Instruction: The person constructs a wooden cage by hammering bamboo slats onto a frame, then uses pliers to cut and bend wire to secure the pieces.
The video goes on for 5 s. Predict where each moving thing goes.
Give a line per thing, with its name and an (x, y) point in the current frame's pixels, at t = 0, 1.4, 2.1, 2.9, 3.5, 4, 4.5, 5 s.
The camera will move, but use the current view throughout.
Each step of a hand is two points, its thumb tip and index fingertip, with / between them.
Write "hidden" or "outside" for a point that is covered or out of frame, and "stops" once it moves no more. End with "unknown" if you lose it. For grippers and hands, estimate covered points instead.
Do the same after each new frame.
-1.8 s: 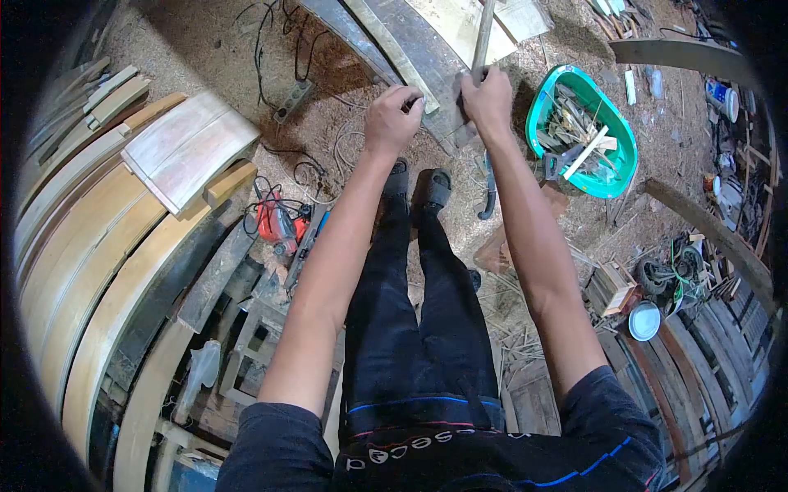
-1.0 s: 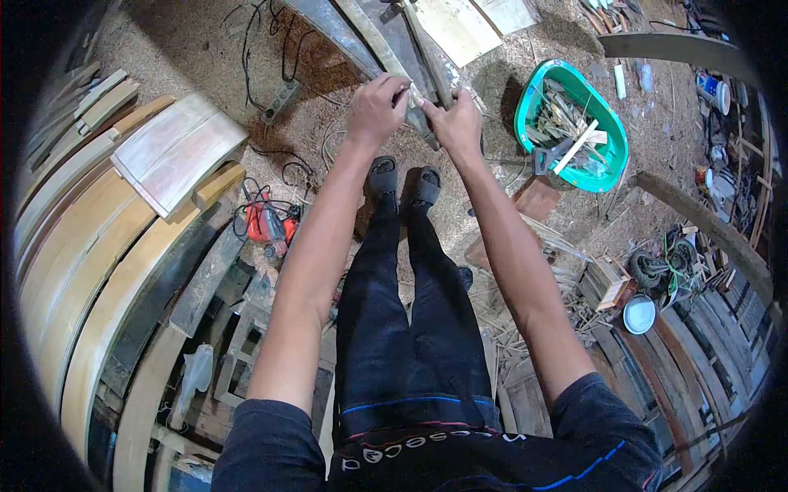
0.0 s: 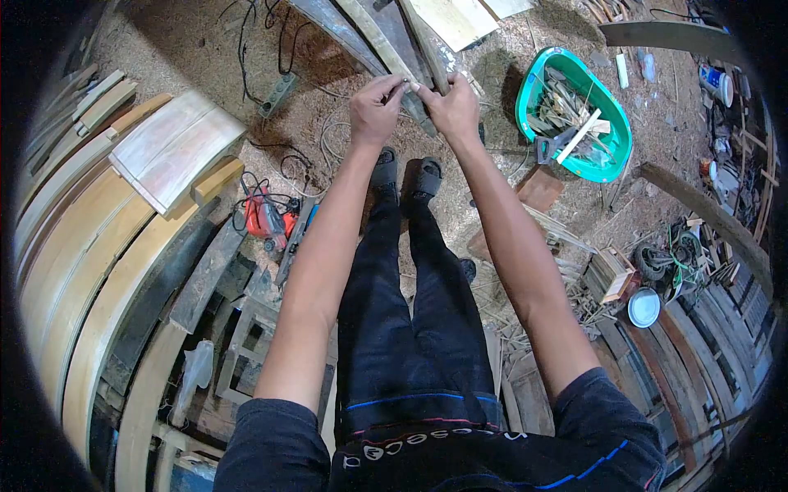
hammer with wooden handle: (422, 43) (454, 136) (444, 138) (437, 139) (440, 139) (448, 136) (434, 142) (440, 142)
right hand: (416, 85)/(445, 83) (459, 195)/(458, 186) (455, 193)/(456, 183) (457, 198)/(459, 184) (458, 198)/(460, 182) (459, 202)/(462, 186) stops

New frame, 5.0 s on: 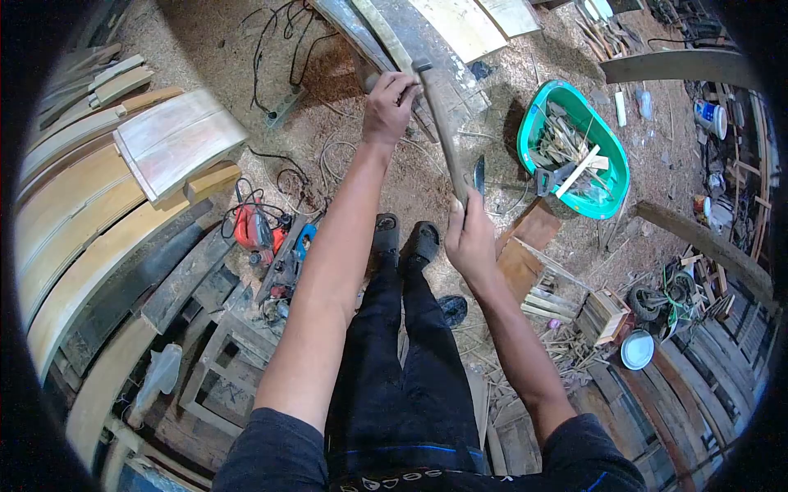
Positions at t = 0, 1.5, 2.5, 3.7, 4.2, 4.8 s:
hammer with wooden handle: (446, 139) (488, 127) (498, 129) (487, 129) (497, 127) (497, 130)
long thin bamboo slat: (379, 27) (363, 59) stops
left hand: (412, 87)/(411, 82) (462, 80)/(460, 73) stops
right hand: (456, 205)/(461, 189) (486, 186)/(488, 179) (489, 194)/(494, 181) stops

